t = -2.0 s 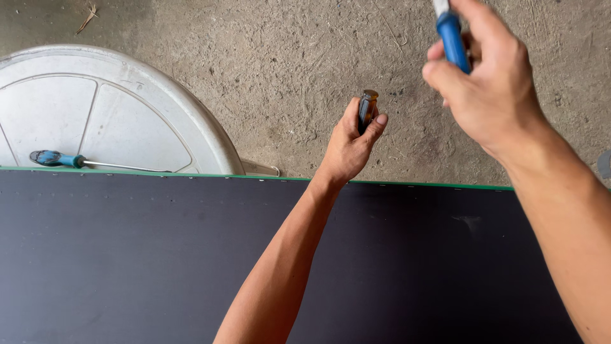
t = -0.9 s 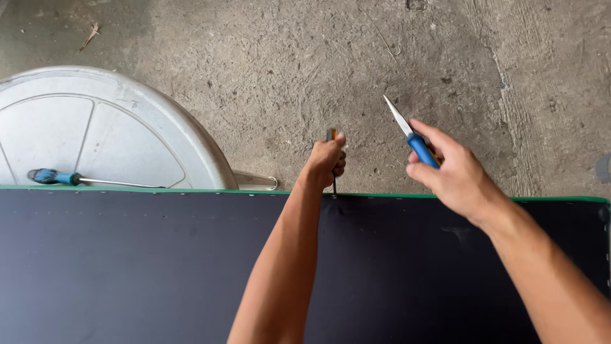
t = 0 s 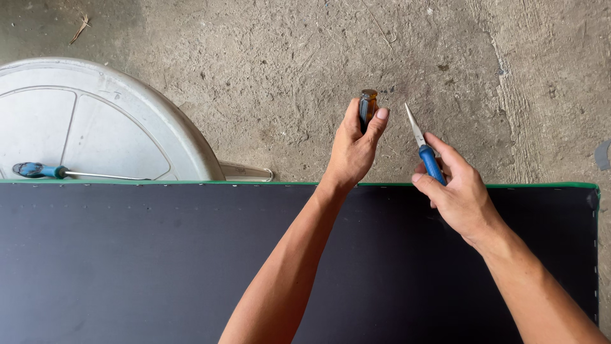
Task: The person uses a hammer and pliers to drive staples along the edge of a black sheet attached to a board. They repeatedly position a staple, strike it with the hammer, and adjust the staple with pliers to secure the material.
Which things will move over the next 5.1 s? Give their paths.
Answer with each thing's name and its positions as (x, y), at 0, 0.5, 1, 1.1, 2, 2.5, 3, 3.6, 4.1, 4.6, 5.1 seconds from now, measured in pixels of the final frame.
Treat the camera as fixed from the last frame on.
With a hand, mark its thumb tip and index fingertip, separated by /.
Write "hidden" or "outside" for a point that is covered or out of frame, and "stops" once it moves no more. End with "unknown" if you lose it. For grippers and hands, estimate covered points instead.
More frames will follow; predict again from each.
amber and black handled screwdriver: (366, 119) (369, 127) (366, 120) (358, 118) (385, 119) (397, 133) (390, 119) (362, 139) (430, 122) (435, 119) (435, 120)
blue and yellow needle-nose pliers: (427, 154) (390, 105) (394, 67) (399, 81) (450, 138) (493, 73) (436, 55) (448, 109) (507, 98) (503, 92) (493, 100)
left hand: (387, 110)/(378, 117) (391, 119)/(377, 124) (383, 114)/(373, 120) (373, 112)/(365, 121) (404, 106)/(395, 118) (421, 126)/(409, 118) (411, 115)/(398, 118) (373, 120)/(370, 130) (451, 110)/(441, 117) (459, 110)/(446, 115) (460, 111)/(448, 116)
right hand: (413, 177)/(426, 134) (412, 106)/(391, 44) (403, 95)/(382, 40) (414, 116)/(394, 72) (437, 161)/(450, 119) (454, 116)/(489, 46) (449, 94)/(441, 81) (444, 139)/(448, 87) (489, 128)/(511, 74) (484, 124)/(506, 68) (475, 129)/(494, 75)

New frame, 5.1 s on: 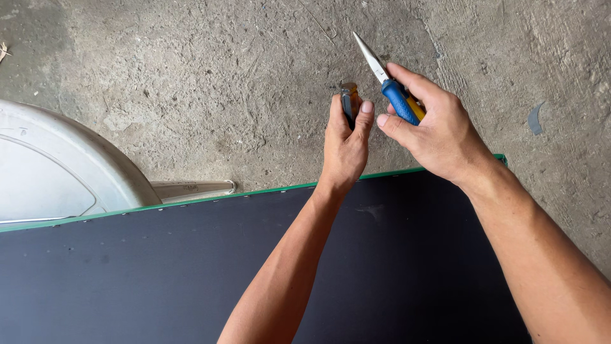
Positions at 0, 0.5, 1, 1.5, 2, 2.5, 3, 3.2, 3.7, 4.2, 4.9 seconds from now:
amber and black handled screwdriver: (350, 114) (358, 118) (363, 114) (359, 112) (334, 138) (341, 114) (345, 132) (345, 111) (383, 104) (382, 99) (379, 100)
blue and yellow needle-nose pliers: (391, 89) (385, 92) (390, 40) (366, 69) (375, 76) (400, 108) (435, 157) (459, 160) (464, 109) (418, 65) (408, 51)
left hand: (369, 102)/(362, 108) (376, 110)/(366, 110) (382, 111)/(367, 112) (377, 106)/(364, 105) (343, 115)/(341, 123) (354, 95)/(350, 106) (355, 111)/(351, 121) (358, 97)/(353, 107) (401, 87)/(395, 98) (403, 85)/(391, 95) (403, 86)/(388, 98)
right hand: (379, 119)/(390, 65) (374, 120)/(387, 64) (400, 102)/(370, 57) (378, 101)/(364, 81) (383, 110)/(370, 56) (399, 138)/(397, 87) (426, 186)/(434, 136) (448, 190)/(459, 138) (456, 141)/(459, 82) (422, 98)/(412, 41) (438, 60)/(418, 49)

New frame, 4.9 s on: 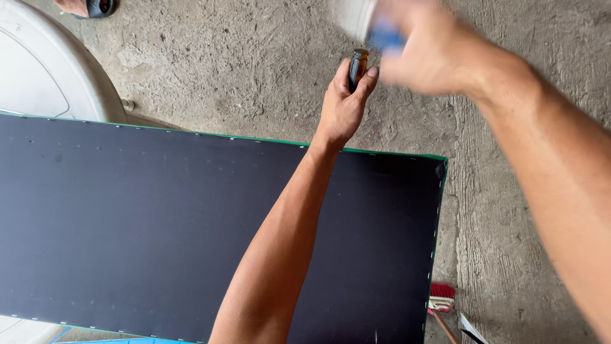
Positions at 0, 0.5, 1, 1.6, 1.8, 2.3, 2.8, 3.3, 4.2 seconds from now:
amber and black handled screwdriver: (355, 79) (353, 85) (341, 78) (341, 78) (345, 83) (350, 83) (340, 94) (339, 80) (345, 86)
blue and yellow needle-nose pliers: (381, 31) (373, 45) (399, 62) (403, 63) (395, 53) (377, 29) (385, 35) (395, 73) outside
left hand: (378, 70)/(366, 80) (374, 76)/(365, 84) (357, 65)/(351, 79) (361, 65)/(353, 78) (364, 69)/(354, 82) (368, 73)/(356, 78) (355, 78)/(346, 89) (356, 66)/(351, 78) (360, 79)/(349, 88)
right hand: (405, 45)/(392, 31) (394, 57)/(383, 34) (394, 96)/(395, 37) (397, 97)/(400, 39) (393, 88)/(396, 25) (388, 78)/(361, 34) (392, 71)/(380, 14) (390, 104)/(389, 48) (376, 44)/(367, 9)

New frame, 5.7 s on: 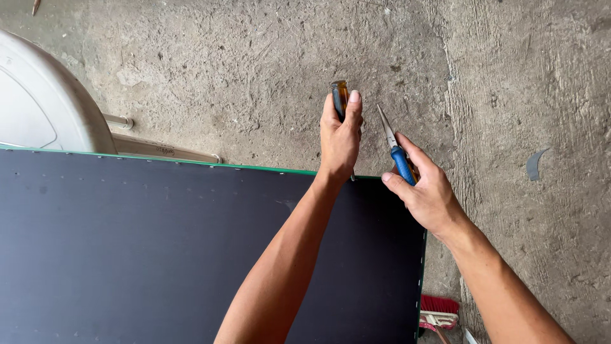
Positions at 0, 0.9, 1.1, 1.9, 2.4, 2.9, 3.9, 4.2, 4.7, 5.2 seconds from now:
amber and black handled screwdriver: (343, 111) (364, 132) (356, 119) (369, 112) (371, 123) (367, 116) (401, 115) (405, 117) (409, 120) (415, 126)
blue and yellow needle-nose pliers: (398, 155) (397, 96) (421, 19) (402, 65) (390, 98) (389, 95) (444, 165) (444, 170) (470, 107) (529, 20)
left hand: (355, 93)/(355, 107) (384, 115)/(369, 119) (376, 112)/(364, 117) (387, 105)/(379, 106) (391, 113)/(379, 113) (386, 110)/(374, 109) (416, 109)/(402, 116) (426, 107)/(414, 115) (430, 111)/(418, 115) (436, 120)/(423, 121)
right hand: (385, 178)/(397, 135) (405, 105)/(387, 69) (401, 61)/(413, 28) (391, 100)/(405, 36) (401, 104)/(386, 56) (408, 127)/(377, 82) (424, 187)/(443, 142) (426, 193)/(443, 149) (449, 134)/(484, 74) (468, 92)/(464, 68)

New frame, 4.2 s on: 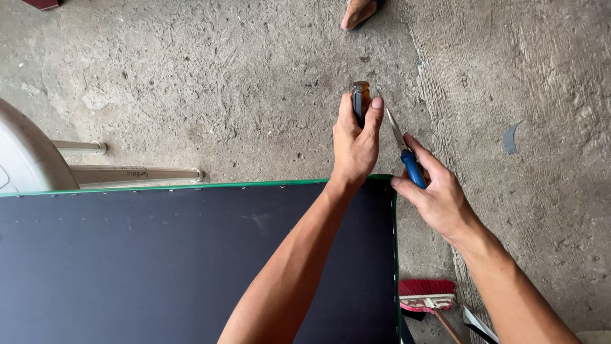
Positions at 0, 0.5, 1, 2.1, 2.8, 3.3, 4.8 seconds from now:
amber and black handled screwdriver: (361, 111) (365, 113) (373, 118) (363, 111) (420, 110) (445, 128) (442, 148)
blue and yellow needle-nose pliers: (409, 159) (419, 93) outside (394, 81) (480, 170) (480, 178) (537, 162)
left hand: (379, 98)/(370, 108) (384, 102)/(374, 107) (391, 110)/(380, 113) (372, 109)/(365, 114) (443, 107)/(428, 112) (468, 138)/(459, 130) (453, 155)/(445, 149)
right hand: (393, 184)/(406, 137) (401, 124)/(428, 59) (412, 80)/(406, 55) (395, 120)/(388, 61) (462, 186)/(480, 150) (466, 195)/(487, 155) (520, 179)/(542, 134)

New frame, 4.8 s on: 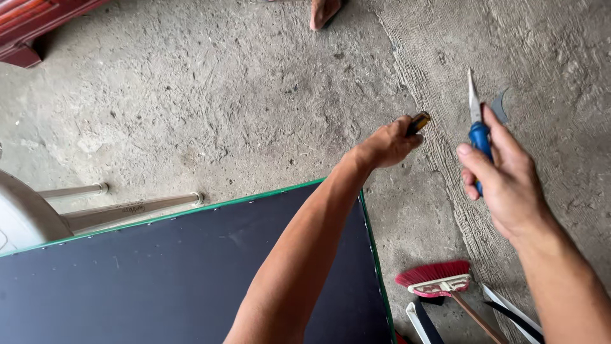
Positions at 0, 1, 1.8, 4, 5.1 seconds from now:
amber and black handled screwdriver: (408, 132) (422, 204) (417, 181) (414, 180) (414, 195)
blue and yellow needle-nose pliers: (478, 133) (493, 202) (484, 196) (442, 211) (450, 235)
left hand: (419, 137)/(411, 132) (447, 209)/(432, 199) (436, 187)/(425, 181) (431, 196)/(429, 172) (431, 206)/(421, 195)
right hand: (464, 152)/(480, 106) (473, 211)/(503, 180) (466, 215)/(510, 167) (440, 219)/(445, 196) (431, 246)/(452, 213)

